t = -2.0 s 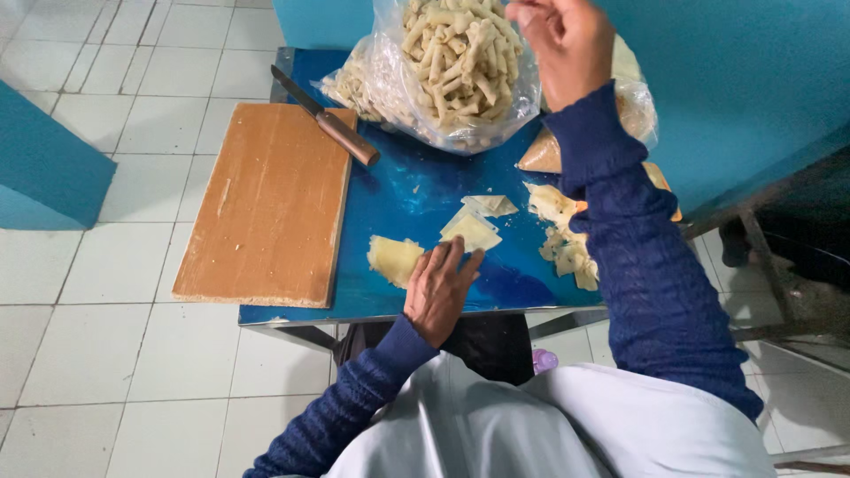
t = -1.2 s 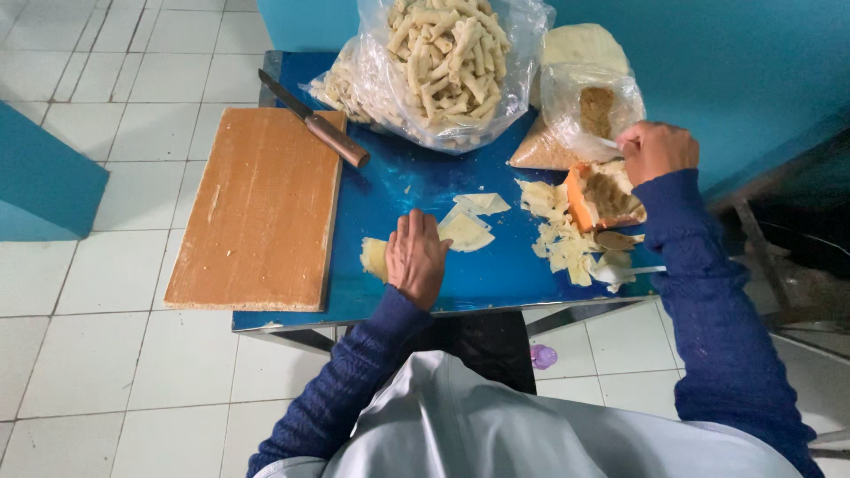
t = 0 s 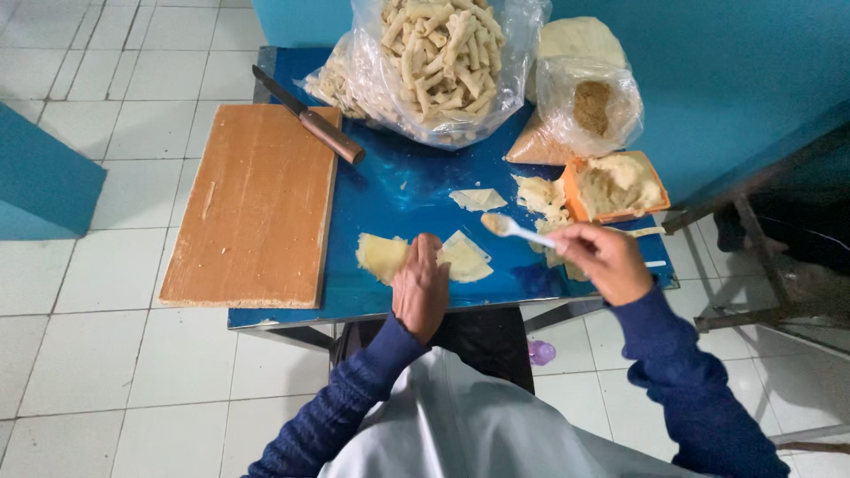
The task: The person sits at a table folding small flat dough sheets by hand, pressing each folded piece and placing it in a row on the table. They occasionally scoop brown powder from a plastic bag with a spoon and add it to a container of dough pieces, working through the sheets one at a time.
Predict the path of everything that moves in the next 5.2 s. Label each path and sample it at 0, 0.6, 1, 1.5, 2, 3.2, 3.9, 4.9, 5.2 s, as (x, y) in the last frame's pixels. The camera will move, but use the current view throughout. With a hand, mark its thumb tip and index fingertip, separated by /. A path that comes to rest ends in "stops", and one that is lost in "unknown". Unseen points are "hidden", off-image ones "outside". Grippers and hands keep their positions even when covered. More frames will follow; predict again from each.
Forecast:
white plastic spoon: (518, 232) (483, 269) (559, 215) (603, 126) stops
left hand: (443, 266)/(436, 245) (442, 273)/(434, 245) (446, 270)/(436, 242) (439, 267)/(435, 243) (447, 267)/(448, 246) (456, 276)/(456, 265) (463, 252)/(459, 251) (462, 292)/(463, 270) (463, 282)/(467, 257)
right hand: (563, 247)/(553, 238) (531, 289)/(518, 275) (600, 237)/(600, 233) (510, 254)/(510, 247) (491, 274)/(492, 267) (472, 270)/(473, 261) (474, 259)/(472, 256) (484, 246)/(457, 222) (498, 257)/(464, 222)

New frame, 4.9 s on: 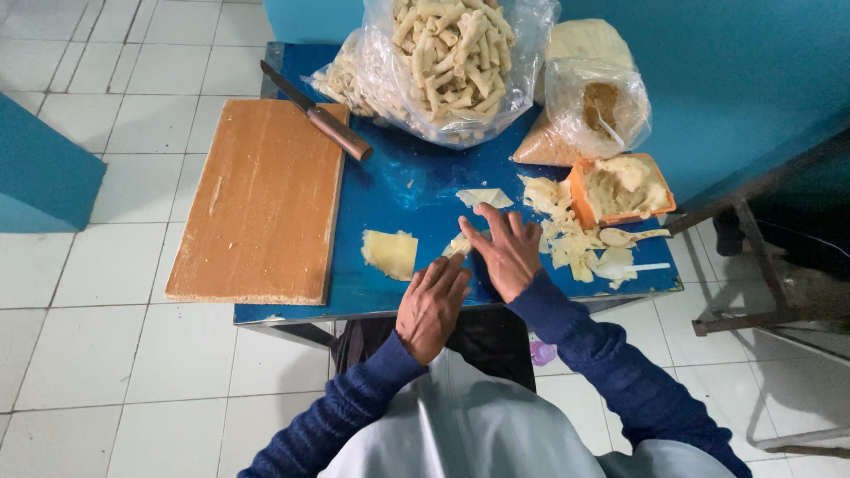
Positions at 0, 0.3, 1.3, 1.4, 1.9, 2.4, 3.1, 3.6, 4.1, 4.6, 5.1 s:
white plastic spoon: (608, 127) (608, 127) (608, 127) (608, 127) (608, 127) (608, 127) (607, 127) (606, 130) (621, 126) (623, 128) (627, 123)
small dough sheet: (460, 247) (464, 243) (464, 236) (468, 234) (487, 213) hidden hidden hidden hidden hidden hidden
left hand: (464, 292)/(466, 269) (466, 281)/(470, 257) (467, 292)/(472, 267) (467, 292)/(472, 267) (468, 294)/(474, 269) (467, 288)/(469, 267) (448, 267)/(445, 253) (441, 265)/(443, 247) (442, 270)/(439, 245) stops
right hand: (487, 246)/(461, 222) (501, 257)/(468, 222) (472, 238)/(458, 216) (472, 233)/(465, 208) (497, 203)/(490, 180) (598, 93)/(593, 80) (612, 132)/(621, 129) (628, 115)/(630, 117) (655, 112)/(652, 120) (658, 114)/(654, 119) (665, 118)/(665, 126)

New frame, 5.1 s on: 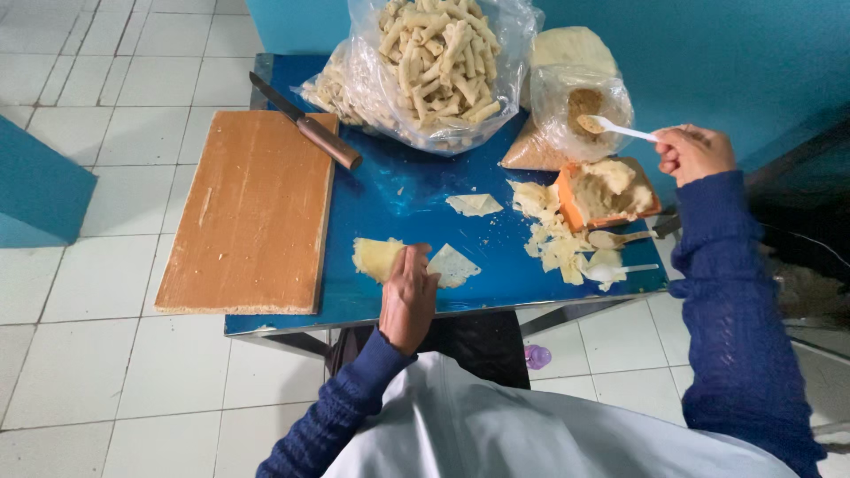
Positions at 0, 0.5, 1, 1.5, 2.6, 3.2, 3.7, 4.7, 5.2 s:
white plastic spoon: (614, 127) (493, 239) (478, 269) (593, 159) (585, 137) stops
left hand: (432, 274)/(426, 246) (432, 272)/(427, 247) (437, 272)/(434, 253) (442, 285)/(443, 263) (437, 277)/(441, 266) (446, 286)/(444, 272) (436, 263)/(447, 259) (442, 275)/(437, 262) (438, 262)/(435, 251)
right hand: (650, 121)/(650, 130) (539, 230)/(529, 239) (520, 268)/(515, 263) (639, 183)/(637, 185) (471, 266)/(468, 258) (459, 275)/(454, 263) (456, 262)/(453, 256) (454, 268)/(455, 257) (468, 268)/(447, 254)

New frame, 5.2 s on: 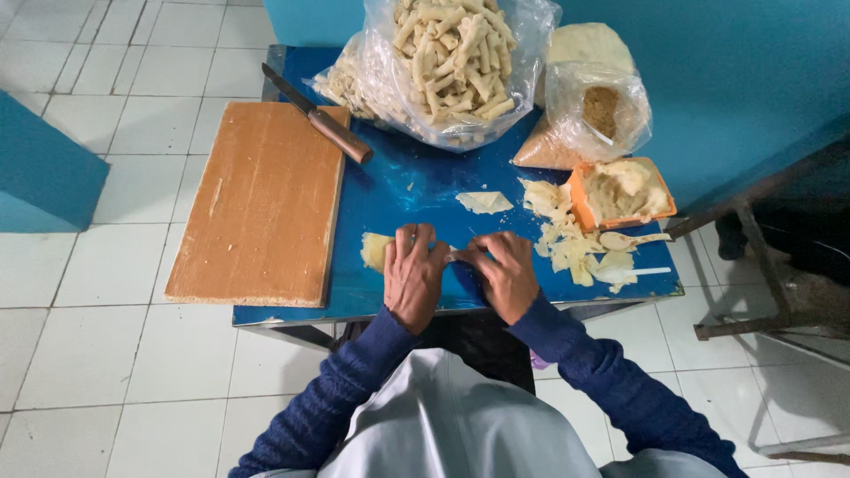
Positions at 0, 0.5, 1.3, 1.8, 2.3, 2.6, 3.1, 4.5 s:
small dough sheet: (483, 202) (483, 202) (478, 201) (484, 202) (475, 199) (473, 209) (463, 218) (474, 254)
left hand: (445, 259)/(442, 248) (433, 260)/(433, 241) (475, 228)/(480, 203) (470, 202)/(478, 189) (472, 211)/(483, 199) (464, 227)/(475, 213) (458, 241)/(470, 223) (457, 269)/(466, 260)
right hand: (475, 265)/(455, 251) (452, 248)/(445, 236) (479, 188)/(477, 182) (484, 184)/(480, 171) (474, 189)/(478, 182) (473, 191)/(475, 188) (466, 213)/(465, 206) (564, 262)/(565, 253)

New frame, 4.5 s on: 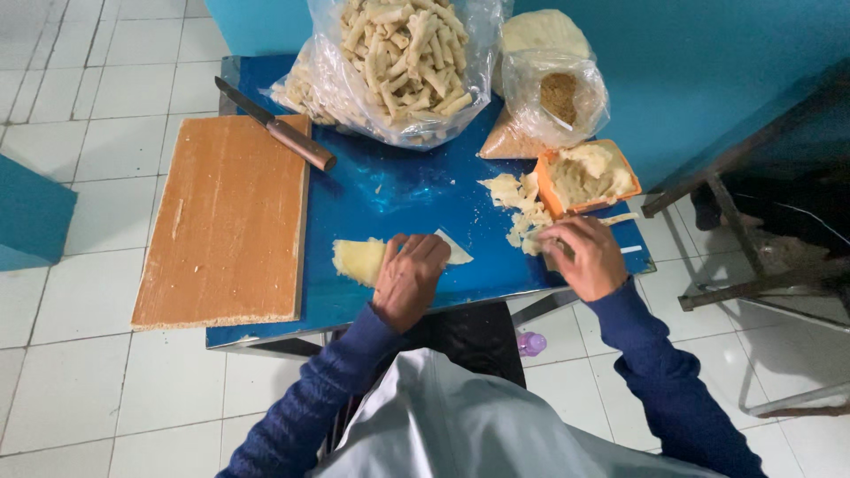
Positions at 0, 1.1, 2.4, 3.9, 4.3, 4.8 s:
white plastic spoon: (559, 121) (559, 121) (559, 121) (580, 105) (578, 127) (568, 121)
torn dough scrap: (542, 242) (530, 217) (442, 243) hidden hidden hidden
left hand: (438, 267)/(446, 257) (533, 227)/(520, 200) (444, 242)/(446, 240) (437, 265)/(423, 255) (436, 260)/(430, 252) (432, 264)/(420, 240)
right hand: (543, 249)/(543, 241) (550, 205)/(543, 201) (499, 248)/(485, 230) (601, 106)/(601, 108) (590, 120)/(592, 115) (593, 119)/(592, 112)

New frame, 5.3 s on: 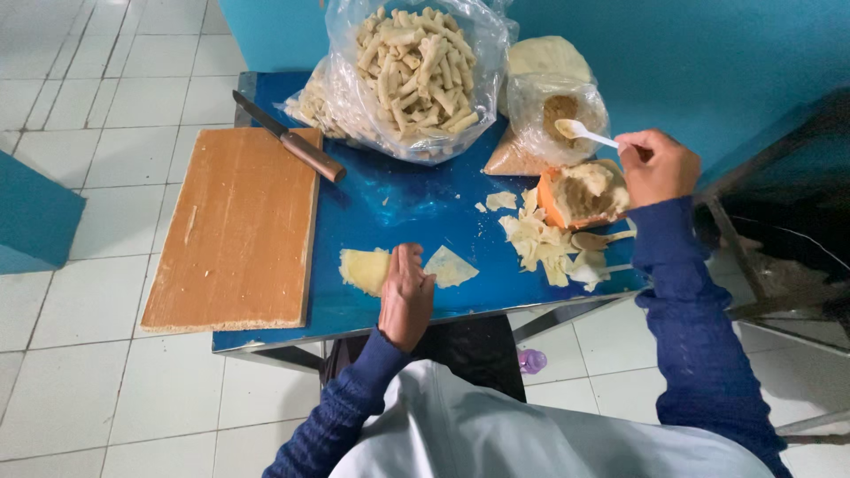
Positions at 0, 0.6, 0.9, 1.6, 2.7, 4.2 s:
white plastic spoon: (587, 134) (590, 131) (528, 198) (470, 265) (535, 200) (567, 140)
left hand: (429, 276)/(418, 250) (431, 278)/(423, 252) (433, 277)/(421, 255) (431, 279)/(424, 252) (439, 281)/(434, 258) (450, 293)/(444, 267)
right hand: (621, 143)/(620, 138) (627, 137)/(624, 131) (573, 207)/(566, 200) (512, 264)/(506, 259) (578, 216)/(574, 208) (469, 277)/(465, 270)

